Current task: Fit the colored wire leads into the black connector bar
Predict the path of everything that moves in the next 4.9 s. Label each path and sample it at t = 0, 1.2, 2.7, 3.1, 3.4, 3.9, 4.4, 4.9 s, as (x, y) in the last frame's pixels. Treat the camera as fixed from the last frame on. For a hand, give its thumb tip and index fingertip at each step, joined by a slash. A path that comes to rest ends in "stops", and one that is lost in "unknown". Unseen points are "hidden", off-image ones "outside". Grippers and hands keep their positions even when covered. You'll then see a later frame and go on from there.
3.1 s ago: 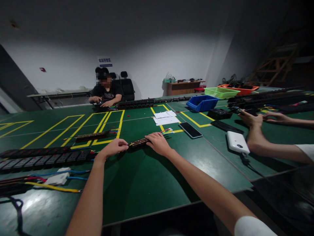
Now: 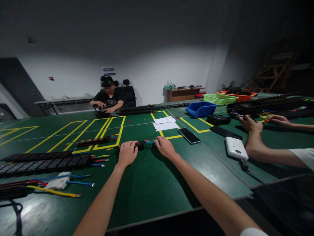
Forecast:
right hand: (155, 140)/(155, 140) (155, 140)/(155, 140) (155, 139)/(156, 143) (155, 140)/(155, 142) (156, 138)/(156, 138) (159, 136)/(159, 137) (159, 137)/(155, 130) (159, 136)/(158, 136)

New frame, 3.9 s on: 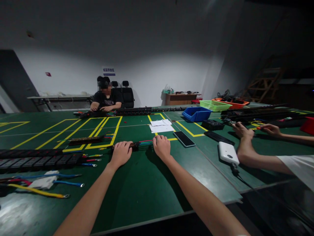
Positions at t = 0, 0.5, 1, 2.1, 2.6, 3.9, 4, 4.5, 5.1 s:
right hand: (154, 138)/(154, 139) (154, 138)/(150, 131) (154, 138)/(154, 138) (155, 137)/(156, 139) (155, 141)/(155, 142) (153, 138)/(153, 140) (153, 137)/(152, 136) (152, 137)/(151, 134) (153, 139)/(154, 145)

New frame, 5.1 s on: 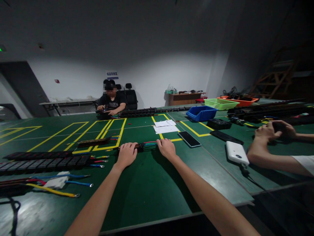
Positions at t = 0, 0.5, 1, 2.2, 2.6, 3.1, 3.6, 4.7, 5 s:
right hand: (158, 140)/(159, 145) (156, 139)/(154, 132) (157, 138)/(157, 135) (162, 138)/(163, 142) (158, 139)/(161, 145) (159, 139)/(161, 146) (157, 140)/(160, 145) (161, 140)/(161, 136) (160, 141)/(158, 143)

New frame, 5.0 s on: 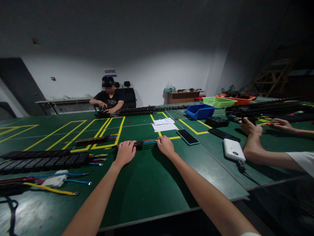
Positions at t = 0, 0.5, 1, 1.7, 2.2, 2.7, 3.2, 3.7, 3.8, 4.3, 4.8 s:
right hand: (158, 139)/(157, 141) (160, 138)/(157, 134) (160, 138)/(157, 140) (160, 137)/(159, 137) (160, 138)/(158, 136) (161, 139)/(157, 133) (161, 140)/(157, 134) (161, 138)/(158, 138) stops

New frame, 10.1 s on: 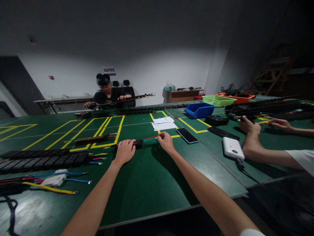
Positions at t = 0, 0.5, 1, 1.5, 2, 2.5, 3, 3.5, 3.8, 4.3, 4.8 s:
right hand: (159, 136)/(158, 136) (160, 138)/(158, 135) (159, 139)/(158, 141) (159, 137)/(158, 140) (159, 139)/(157, 136) (159, 138)/(158, 139) (158, 138)/(159, 142) (158, 137)/(159, 144) (158, 136)/(159, 141) stops

